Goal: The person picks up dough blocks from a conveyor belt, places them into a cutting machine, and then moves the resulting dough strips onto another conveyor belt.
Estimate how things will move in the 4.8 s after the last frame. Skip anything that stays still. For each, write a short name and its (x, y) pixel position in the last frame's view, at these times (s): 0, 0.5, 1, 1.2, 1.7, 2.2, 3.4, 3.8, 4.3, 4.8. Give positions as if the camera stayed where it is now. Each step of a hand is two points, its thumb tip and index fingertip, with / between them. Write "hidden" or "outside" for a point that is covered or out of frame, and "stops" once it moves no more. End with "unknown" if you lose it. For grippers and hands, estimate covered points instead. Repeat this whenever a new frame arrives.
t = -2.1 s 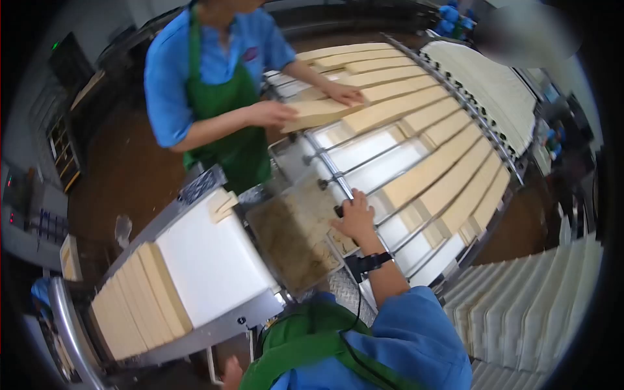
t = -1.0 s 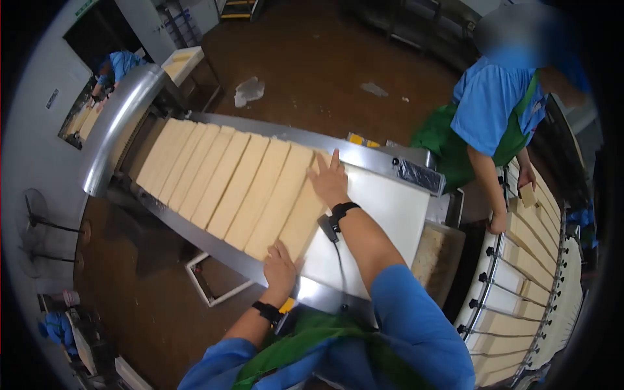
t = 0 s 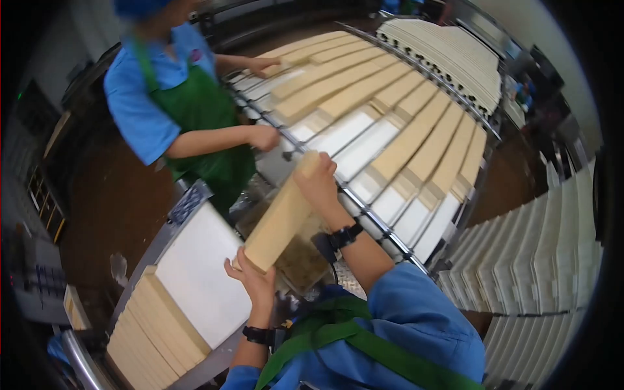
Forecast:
long dough block: (282, 214) (352, 156) (371, 143) (371, 142) (393, 122) stops
long dough block: (174, 314) (174, 314) (174, 314) (174, 314) (174, 314) (182, 302) (228, 257) (296, 192) (329, 140) (339, 131)
small dough scrap: hidden hidden (342, 152) (352, 161) (282, 226) hidden hidden hidden hidden hidden
left hand: (271, 266)/(240, 249) (326, 190)/(318, 168) (349, 169)/(343, 153) (351, 164)/(348, 147) (287, 231)/(272, 221) (214, 334)/(197, 346) (242, 311)/(217, 304) (281, 246)/(250, 227) (306, 163)/(298, 144) (319, 155)/(313, 135)
right hand: (300, 173)/(324, 154) (379, 124)/(386, 128) (395, 117)/(400, 121) (390, 117)/(403, 114) (342, 167)/(343, 144) (242, 252)/(238, 242) (210, 235)/(223, 208) (314, 152)/(337, 139) (362, 108)/(366, 112) (372, 104)/(377, 106)

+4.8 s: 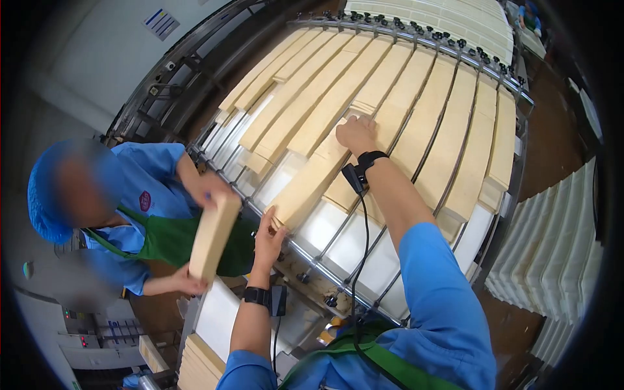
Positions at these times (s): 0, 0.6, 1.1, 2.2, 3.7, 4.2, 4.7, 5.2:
long dough block: (312, 177) (324, 159) (336, 145) stops
long dough block: (211, 368) (211, 368) (211, 368) (217, 357) (466, 257) (475, 238) (489, 201) (490, 211)
small dough scrap: (277, 223) (272, 269) hidden hidden hidden hidden hidden hidden
small dough scrap: hidden hidden hidden hidden hidden (447, 299) (342, 314) hidden
left hand: (284, 228)/(274, 207) (269, 280)/(261, 265) (241, 356)/(240, 354) (246, 376)/(228, 377) (422, 326)/(439, 305) (437, 301)/(459, 282) (339, 322)/(335, 298) (263, 349)/(251, 342)
right hand: (342, 126)/(354, 122) (315, 183)/(322, 153) (256, 304)/(259, 298) (202, 337)/(196, 320) (487, 190)/(492, 181) (496, 190)/(505, 174) (443, 221)/(454, 196) (283, 317)/(280, 307)

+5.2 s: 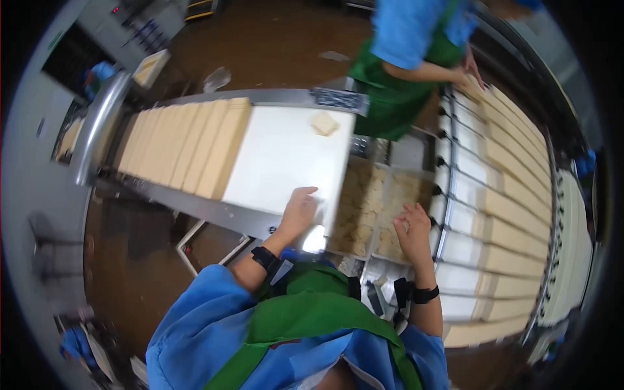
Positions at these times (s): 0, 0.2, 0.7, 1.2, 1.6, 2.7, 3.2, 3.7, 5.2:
long dough block: (225, 148) (225, 148) (237, 145) (244, 155) (304, 175) (444, 306) (478, 312) (474, 310) hidden
long dough block: (193, 145) (193, 145) (193, 145) (193, 145) (193, 145) hidden hidden hidden (248, 161)
small dough scrap: hidden hidden hidden hidden hidden (426, 311) (432, 297) hidden hidden
left hand: (313, 207)/(313, 189) (240, 190)/(221, 181) (231, 189)/(206, 178) (234, 195)/(212, 177) (269, 204)/(257, 175) (419, 315)/(438, 310) (423, 290)/(444, 288) (376, 248)/(386, 220) (228, 190)/(205, 183)
right hand: (395, 223)/(400, 215) (344, 191)/(347, 190) (250, 130)/(260, 110) (245, 118)/(261, 101) (331, 148)/(365, 148) (482, 309)/(483, 310) (443, 300)/(463, 296) (435, 306)/(462, 301) (226, 117)/(238, 102)

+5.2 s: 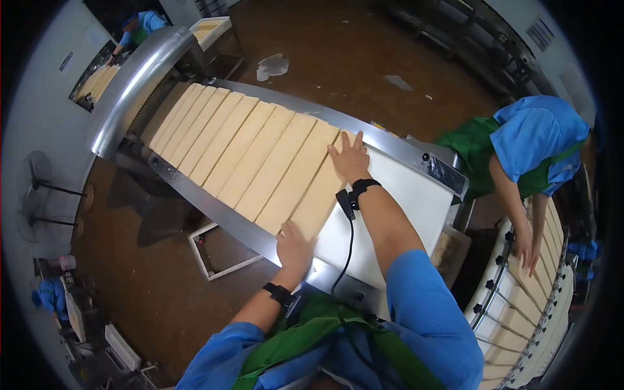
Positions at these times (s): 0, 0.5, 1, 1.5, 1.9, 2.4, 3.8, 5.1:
long dough block: (319, 190) (397, 227) (477, 327) (477, 354) (484, 355) (476, 352) hidden hidden
long dough block: (275, 167) (275, 167) hidden hidden hidden hidden (318, 186) (351, 204)
small dough scrap: hidden hidden hidden (470, 355) (472, 355) (456, 317) hidden hidden
left hand: (316, 240)/(287, 223) (358, 267)/(347, 236) (451, 325)/(474, 307) (465, 362)/(480, 351) (468, 359)/(482, 351) (449, 319)/(465, 305) (301, 233)/(277, 220) (329, 249)/(308, 224)
right hand: (331, 149)/(347, 134) (417, 197)/(444, 195) (495, 330)/(495, 340) (494, 350)/(489, 352) (493, 354)/(493, 358) (491, 348)/(495, 354) (399, 306)/(399, 301) (369, 169)/(394, 155)

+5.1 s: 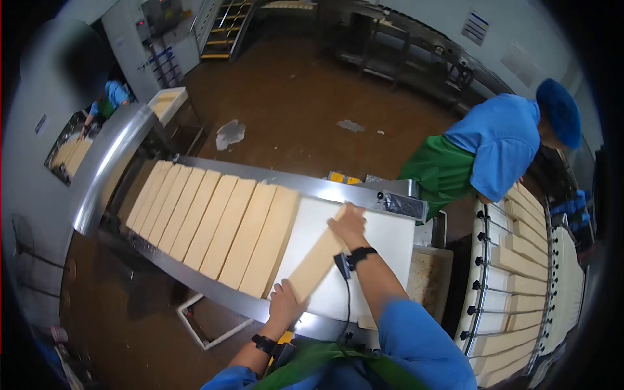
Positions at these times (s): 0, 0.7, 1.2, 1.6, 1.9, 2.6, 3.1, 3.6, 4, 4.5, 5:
long dough block: (320, 256) (471, 316) (492, 324) (495, 324) (503, 325) stops
left hand: (309, 300)/(286, 282) (435, 327)/(451, 300) (476, 336)/(491, 316) (481, 334)/(493, 316) (485, 332)/(495, 319) (451, 317)/(460, 300) (438, 322)/(443, 305) (430, 321)/(434, 305) (422, 314)/(427, 299) (382, 304)/(381, 288) (289, 299)/(263, 288)
right hand: (330, 222)/(350, 204) (496, 309)/(500, 316) (509, 316)/(506, 318) (509, 319)/(511, 320) (505, 330)/(513, 329) (481, 358)/(500, 356) (479, 342)/(499, 337) (486, 347)/(504, 343) (482, 375)/(501, 372) (501, 365)/(511, 358) (432, 290)/(433, 289)

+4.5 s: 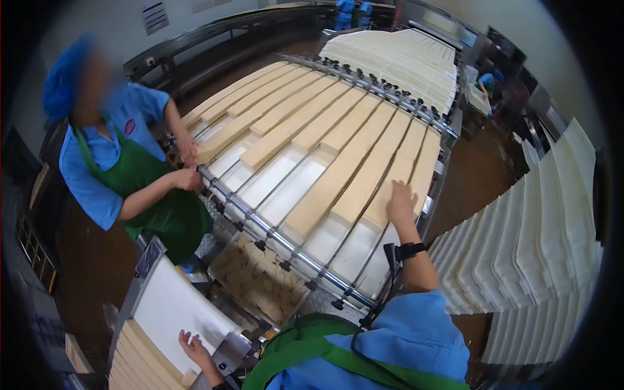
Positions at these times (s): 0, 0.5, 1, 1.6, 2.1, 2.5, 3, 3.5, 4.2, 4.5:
long dough block: (154, 354) (154, 354) (153, 353) (157, 331) (196, 276) (266, 211) (293, 186) (300, 177) (270, 200) (270, 200)
small dough scrap: hidden hidden hidden hidden hidden (232, 251) (250, 226) (246, 229) hidden hidden
left hand: (194, 336)/(181, 328) (188, 379)/(176, 388) (184, 373)/(171, 380) (184, 363)/(164, 361) (197, 316)/(172, 306) (241, 258)/(221, 230) (255, 230)/(249, 210) (243, 236)/(235, 217) (189, 336)/(183, 331) (183, 376)/(172, 384)
right hand: (393, 201)/(395, 182) (199, 291)/(200, 288) (143, 333)/(134, 317) (146, 306)/(146, 282) (209, 239)/(230, 219) (297, 171)/(309, 170) (314, 153)/(323, 151) (306, 162)/(324, 151) (221, 276)/(218, 275) (176, 323)/(172, 319)

